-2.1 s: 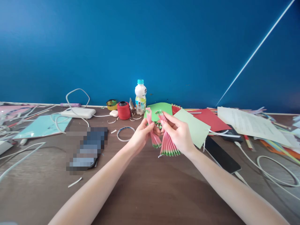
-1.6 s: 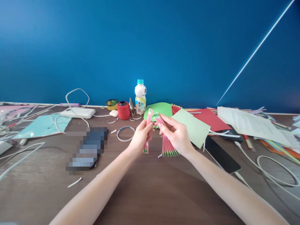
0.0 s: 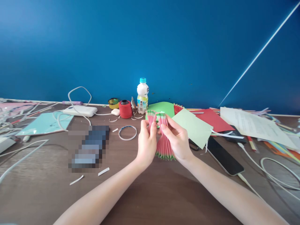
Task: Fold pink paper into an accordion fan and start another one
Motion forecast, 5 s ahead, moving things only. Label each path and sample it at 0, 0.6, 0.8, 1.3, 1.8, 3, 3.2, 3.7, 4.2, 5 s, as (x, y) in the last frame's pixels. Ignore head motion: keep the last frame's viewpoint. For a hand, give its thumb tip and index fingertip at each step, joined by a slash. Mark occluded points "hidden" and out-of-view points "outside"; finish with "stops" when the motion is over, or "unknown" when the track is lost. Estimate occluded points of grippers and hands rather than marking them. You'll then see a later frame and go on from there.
pink pleated paper with green edges (smaller): (152, 130) (153, 130) (153, 130) (154, 130) (156, 132) (158, 132) (158, 132) (159, 134) (159, 136) (158, 137)
pink pleated paper with green edges (larger): (164, 137) (164, 137) (164, 138) (165, 138) (168, 137) (171, 134) (171, 134) (170, 136) stops
left hand: (154, 122)/(154, 127) (157, 124)/(155, 128) (158, 124)/(155, 128) (158, 124)/(156, 129) (161, 122)/(161, 125) (162, 120)/(161, 126) (162, 120)/(162, 126) (163, 122)/(163, 123) (164, 122)/(165, 125) (165, 123)/(167, 125)
right hand: (162, 126)/(160, 114) (162, 125)/(160, 114) (162, 125)/(160, 114) (162, 124)/(158, 115) (164, 123)/(159, 113) (169, 118)/(166, 107) (168, 118)/(165, 108) (166, 120)/(163, 109) (166, 120)/(161, 112) (165, 121)/(159, 114)

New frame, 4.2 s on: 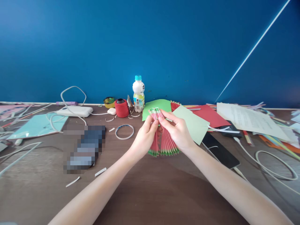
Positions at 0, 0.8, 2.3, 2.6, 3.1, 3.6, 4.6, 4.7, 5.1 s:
pink pleated paper with green edges (larger): (165, 134) (165, 135) (167, 136) (166, 134) (165, 133) (163, 133) (159, 130) stops
left hand: (159, 120)/(160, 123) (160, 121)/(162, 122) (158, 127)/(165, 127) (158, 124)/(164, 123) (158, 122)/(162, 124) (157, 123)/(163, 120) (154, 131)/(155, 110) stops
right hand: (161, 118)/(156, 109) (160, 119)/(154, 112) (159, 128)/(153, 110) (159, 123)/(155, 106) (158, 122)/(157, 119) (158, 124)/(154, 123) (158, 129)/(148, 117) stops

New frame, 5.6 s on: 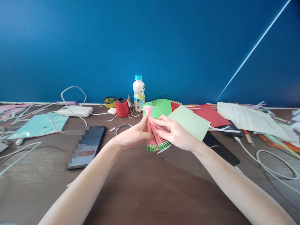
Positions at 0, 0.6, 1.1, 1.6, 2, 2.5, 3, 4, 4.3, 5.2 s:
pink pleated paper with green edges (smaller): (150, 129) (150, 129) (150, 128) (149, 128) (149, 128) (148, 127) (148, 126) (148, 126) (148, 125) (145, 121)
pink pleated paper with green edges (larger): (157, 130) (156, 130) (156, 129) (155, 128) (154, 128) (153, 127) (153, 126) (153, 126) (151, 125) (147, 120)
left hand: (155, 136)/(151, 108) (155, 138)/(151, 108) (156, 138)/(152, 107) (156, 136)/(148, 106) (156, 136)/(149, 106) (157, 133)/(151, 104) (157, 132)/(151, 103) (156, 133)/(148, 106) (156, 132)/(150, 104) (154, 130)/(146, 104)

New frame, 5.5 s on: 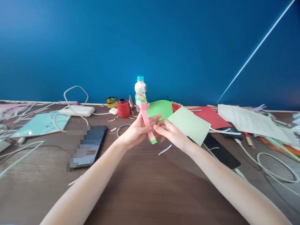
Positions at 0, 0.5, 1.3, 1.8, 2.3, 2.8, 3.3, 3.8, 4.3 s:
pink pleated paper with green edges (smaller): (146, 122) (145, 120) (144, 121) (142, 121) (152, 128) (150, 128) (144, 127) (145, 123) (150, 123)
pink pleated paper with green edges (larger): (148, 121) (147, 119) (145, 120) (144, 120) (154, 127) (152, 127) (146, 126) (147, 123) (152, 122)
left hand: (154, 127)/(146, 103) (154, 127)/(145, 103) (148, 116)/(154, 115) (144, 114)/(149, 113) (151, 121)/(157, 117) (145, 117)/(149, 113) (134, 113)/(138, 111) stops
right hand: (153, 126)/(155, 129) (150, 132)/(146, 139) (148, 137)/(151, 140) (149, 139)/(151, 143) (151, 133)/(151, 140) (151, 135)/(151, 140) (153, 137)/(149, 130) (155, 131)/(151, 130) (157, 130)/(153, 131)

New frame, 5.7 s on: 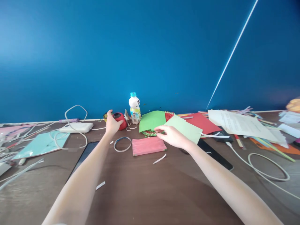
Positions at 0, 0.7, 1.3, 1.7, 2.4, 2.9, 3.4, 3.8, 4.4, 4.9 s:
red thread spool: (120, 121) (140, 129) (139, 131) (142, 134) (135, 122) (129, 127) (131, 129) stops
left hand: (123, 120)/(112, 109) (141, 122)/(140, 117) (141, 122)/(137, 117) (143, 127)/(142, 123) (137, 123)/(130, 115) (132, 126)/(126, 118) (137, 129)/(137, 139) (143, 137)/(146, 137) (135, 125)/(135, 132) (128, 115)/(129, 119)
right hand: (157, 134)/(153, 131) (151, 137)/(150, 130) (152, 130)/(155, 134) (158, 126)/(161, 128) (168, 114)/(171, 116) (151, 131)/(154, 133) (150, 133)/(153, 134) (153, 136)/(153, 137) (160, 127)/(155, 127) (142, 126)/(128, 122)

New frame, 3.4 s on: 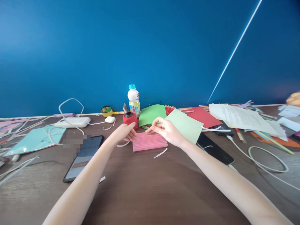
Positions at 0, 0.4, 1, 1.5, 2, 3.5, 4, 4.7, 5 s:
black-handled scissors: (185, 142) (185, 142) (185, 142) hidden hidden (184, 141) (196, 143) (135, 142) (138, 141)
left hand: (137, 123)/(136, 133) (143, 131)/(146, 132) (135, 119)/(135, 126) (127, 108)/(128, 113) (122, 142)/(124, 152) (131, 159)/(133, 168) (128, 156)/(132, 165) (126, 157)/(129, 168) (122, 155)/(124, 164)
right hand: (151, 126)/(154, 128) (154, 130)/(154, 131) (161, 121)/(156, 121) (142, 120)/(127, 117) (146, 118)/(135, 111) (189, 140)/(185, 139) (207, 141)/(191, 136) (138, 138)/(140, 147) (140, 137)/(144, 146)

